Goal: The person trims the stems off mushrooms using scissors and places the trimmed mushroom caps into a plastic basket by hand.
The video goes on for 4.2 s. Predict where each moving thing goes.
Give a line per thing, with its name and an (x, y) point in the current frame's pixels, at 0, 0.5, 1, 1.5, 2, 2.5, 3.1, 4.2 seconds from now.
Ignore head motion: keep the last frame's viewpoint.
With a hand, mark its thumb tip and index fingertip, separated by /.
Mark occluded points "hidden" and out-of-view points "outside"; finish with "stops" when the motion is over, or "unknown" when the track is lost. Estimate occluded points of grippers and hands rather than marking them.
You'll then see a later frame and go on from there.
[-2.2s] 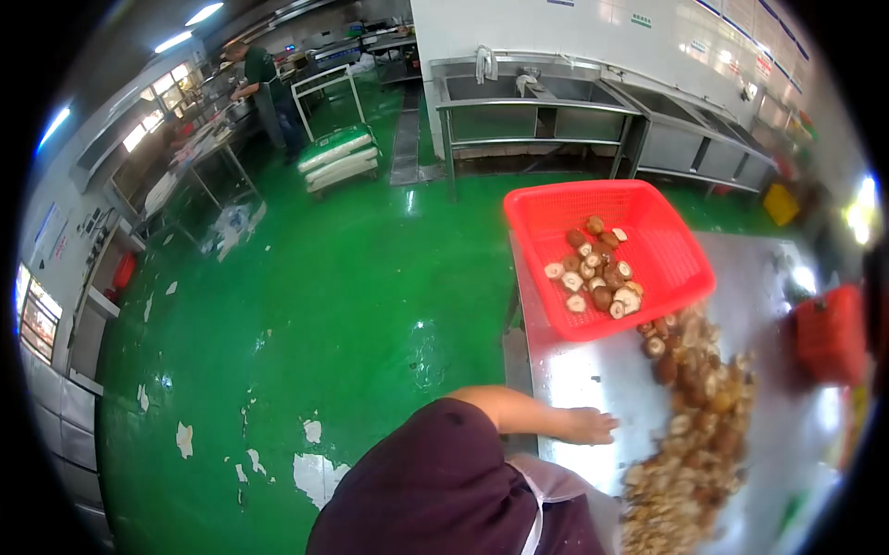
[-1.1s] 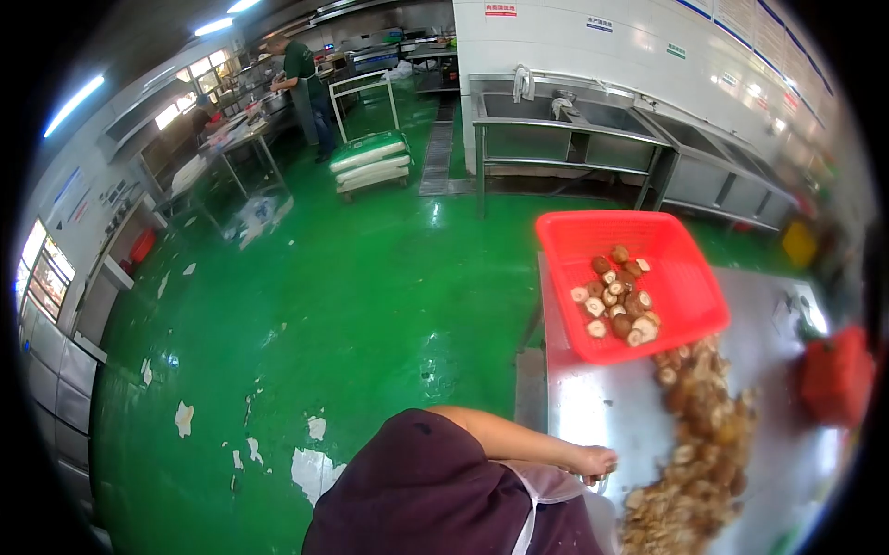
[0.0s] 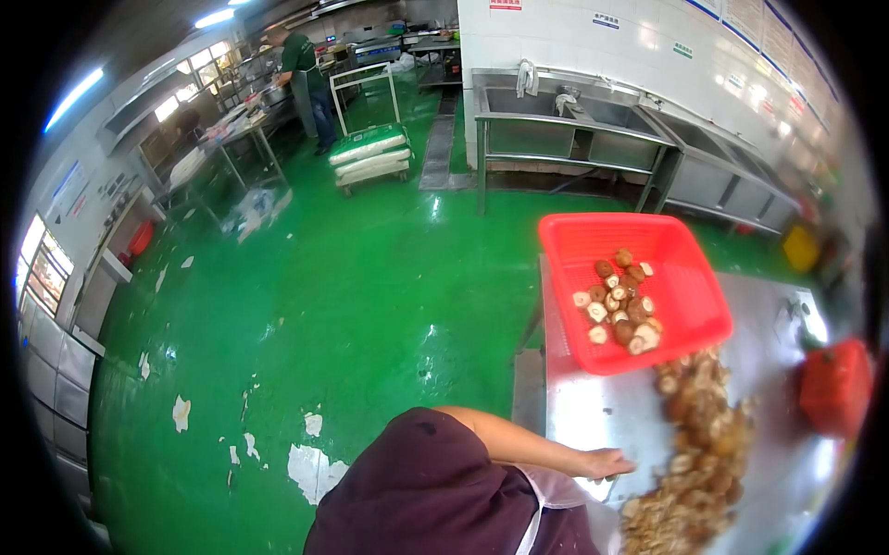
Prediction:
left hand: (637, 468)/(616, 473) (633, 452)/(614, 456) (636, 463)/(619, 466) (642, 461)/(621, 474) (637, 475)/(620, 487) (632, 473)/(611, 489) (627, 462)/(614, 472) (650, 452)/(665, 448)
right hand: (612, 451)/(609, 456) (608, 446)/(604, 449) (608, 446)/(604, 449) (609, 443)/(604, 447) (610, 444)/(605, 447) (611, 444)/(606, 446) (614, 451)/(609, 453) (622, 542)/(619, 535)

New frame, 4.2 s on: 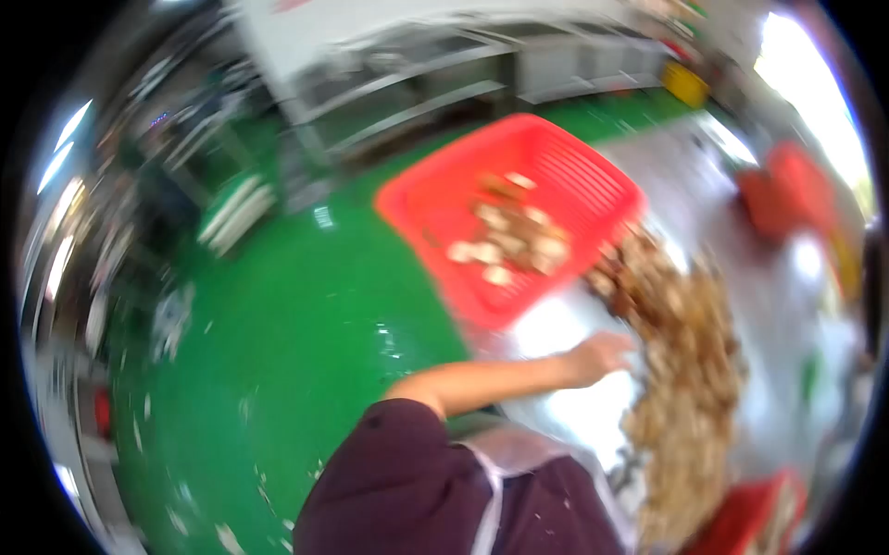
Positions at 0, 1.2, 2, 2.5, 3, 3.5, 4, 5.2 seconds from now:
scissors: hidden (624, 440) (610, 450) (616, 476) (611, 464) (615, 451) (609, 458) (615, 460)
large shiitake mushroom: hidden (627, 365) (606, 416) (582, 258) (541, 230) stops
shiitake mushroom: hidden hidden (633, 374) (633, 374) (623, 371) (635, 396) (627, 420) hidden
left hand: (612, 367)/(626, 356) (643, 348)/(651, 356) (626, 399)/(632, 412) (617, 270)/(616, 257) (615, 372)/(619, 357) (626, 403)/(638, 385) (615, 425)/(630, 414) (643, 349)/(645, 340)
right hand: (635, 462)/(628, 457) (612, 456)/(625, 462) (601, 465)/(598, 480) (603, 473)/(601, 490) (597, 472)/(599, 485) (606, 468)/(609, 480) (600, 477)/(601, 490) (598, 471)/(602, 484)

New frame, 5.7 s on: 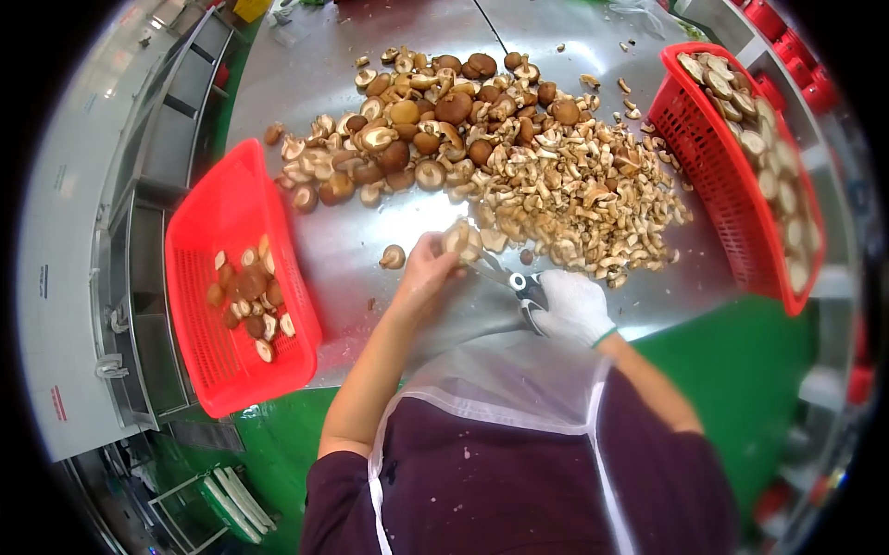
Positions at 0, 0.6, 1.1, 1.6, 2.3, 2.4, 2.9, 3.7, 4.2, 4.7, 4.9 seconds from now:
scissors: (515, 280) (542, 274) (545, 274) (530, 297) (539, 279) (536, 285) (508, 290) (515, 284) (513, 287) (537, 277) (550, 271)
shiitake mushroom: (463, 243) (480, 268) (491, 272) (489, 292) (264, 289) (264, 289) (264, 289) (264, 289) (264, 289) (264, 289) hidden
small shiitake mushroom: (392, 257) (392, 257) (392, 257) (392, 257) (392, 257) (399, 257) (439, 257) (462, 254) (465, 256) (360, 261) hidden
left hand: (456, 252)/(456, 238) (472, 277)/(485, 262) (483, 279)/(488, 266) (480, 295)/(495, 288) (385, 257)/(391, 243) (392, 259)/(395, 248) (422, 244)/(437, 233) (445, 255)/(453, 237) (445, 253)/(467, 243) (339, 249)/(359, 243) (249, 250)/(234, 242)
right hand: (531, 302)/(550, 298) (567, 282)/(575, 265) (573, 284)/(582, 267) (556, 310)/(572, 301) (536, 305)/(556, 301) (535, 307)/(556, 300) (526, 308)/(537, 291) (533, 305)/(553, 298) (537, 309)/(553, 302) (542, 302)/(561, 301) (549, 298)/(566, 297)

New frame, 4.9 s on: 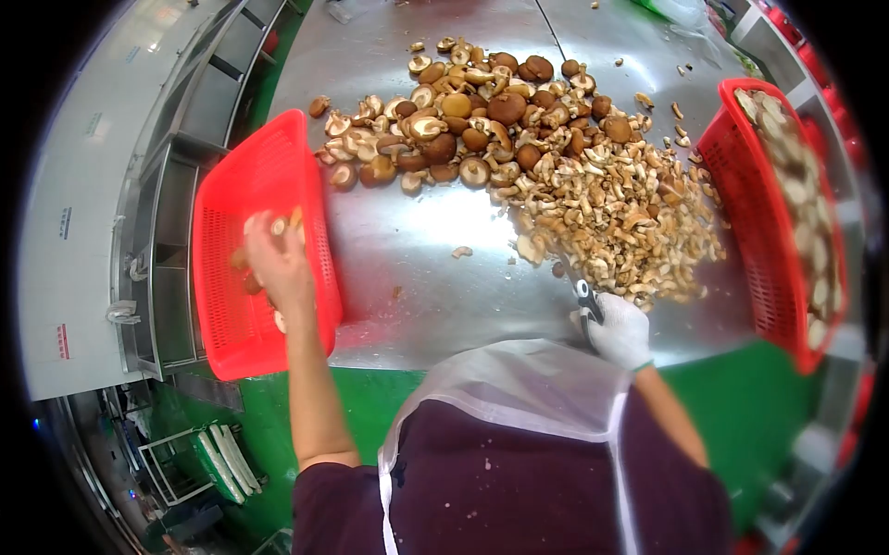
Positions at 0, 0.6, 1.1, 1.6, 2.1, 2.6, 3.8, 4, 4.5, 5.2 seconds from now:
scissors: (581, 289) (568, 303) (544, 291) (546, 295) (588, 291) (579, 307) (569, 299) (564, 307) (587, 301) (575, 287)
small pale shiitake mushroom: (411, 183) (426, 182) (492, 251) (505, 265) hidden hidden hidden hidden hidden hidden
shiitake mushroom: (474, 172) (474, 172) (474, 172) (474, 172) (474, 172) (477, 167) (525, 271) (522, 276) (271, 240) hidden
left hand: (282, 224)/(267, 213) (435, 193)/(423, 188) (488, 259)/(497, 234) (507, 272)/(518, 252) (274, 241)/(261, 219) (474, 170)/(466, 148) (517, 286)/(530, 253) (514, 290)/(530, 263) (274, 254)/(269, 222) (354, 83)/(338, 78)
right hand: (575, 315)/(592, 317) (570, 327)/(589, 319) (554, 317)/(575, 315) (560, 320)/(579, 318) (583, 316)/(600, 314) (575, 332)/(597, 332) (585, 320)/(600, 314) (578, 327)/(595, 324) (574, 324)/(592, 326) (559, 292)/(561, 299)

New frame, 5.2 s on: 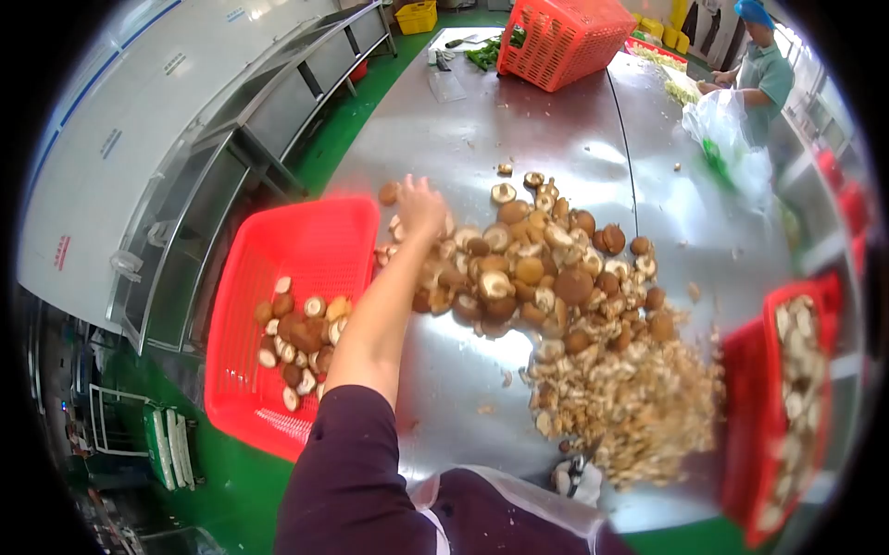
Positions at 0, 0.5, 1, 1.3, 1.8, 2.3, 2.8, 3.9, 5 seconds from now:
scissors: (575, 469) (581, 465) (576, 468) (576, 474) (570, 493) (572, 500) (567, 493) (547, 489) (550, 491)
shiitake mushroom: (496, 287) (496, 287) (514, 321) (553, 426) (575, 459) (542, 448) (303, 345) hidden hidden
shiitake mushroom: hidden hidden (493, 405) (493, 405) (493, 405) (493, 405) (493, 405) (522, 440) (534, 452)
left hand: (437, 195)/(422, 180) (454, 211)/(443, 209) (493, 289)/(523, 291) (541, 392)/(576, 395) (567, 433)/(588, 433) (553, 433)/(557, 426) (455, 409)/(458, 386) (519, 455)/(527, 422) (524, 462)/(543, 441)
right hand: (560, 470)/(560, 475) (562, 465)/(562, 467) (561, 468)/(566, 463) (569, 493)/(583, 489) (565, 515)/(570, 515) (559, 506)/(561, 505) (554, 497)/(564, 501) (550, 510)/(561, 509) (551, 513)/(561, 514)

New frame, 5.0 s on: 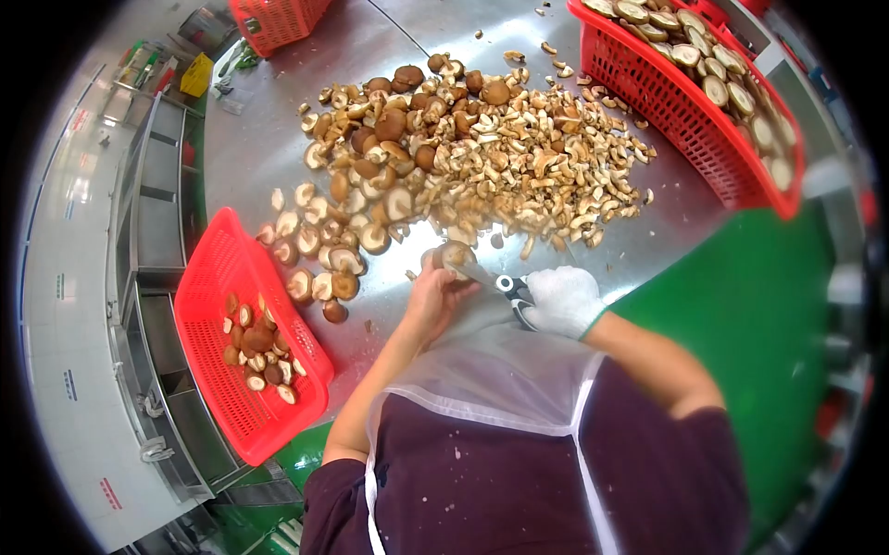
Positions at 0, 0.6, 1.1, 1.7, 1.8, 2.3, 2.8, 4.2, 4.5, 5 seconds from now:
scissors: (503, 283) (508, 284) (516, 280) (510, 275) (515, 277) (510, 280) (514, 293) (505, 278) (485, 289) (493, 285)
shiitake mushroom: (454, 259) (462, 261) (378, 272) hidden hidden hidden hidden hidden hidden hidden
shiitake mushroom: hidden (433, 262) (433, 262) (433, 262) (436, 259) (449, 262) (463, 276) hidden hidden hidden
golden brown shiitake mushroom: (344, 284) (344, 284) (344, 284) (344, 284) (344, 284) (344, 284) (344, 284) (340, 283) (394, 278) (438, 268)
left hand: (450, 273)/(456, 246) (466, 279)/(466, 248) (373, 284)/(374, 256) (424, 273)/(414, 245) (438, 267)/(431, 246) (450, 280)/(456, 254) (466, 294)/(474, 274) (351, 280)/(333, 273) (370, 274)/(384, 249) (425, 268)/(434, 240)
right hand: (522, 302)/(539, 299) (527, 305)/(545, 298) (529, 299)/(543, 299) (527, 294)/(541, 278) (532, 296)/(547, 283) (529, 296)/(543, 284) (536, 310)/(549, 302) (517, 304)/(534, 293) (505, 307)/(516, 293) (513, 306)/(529, 294)

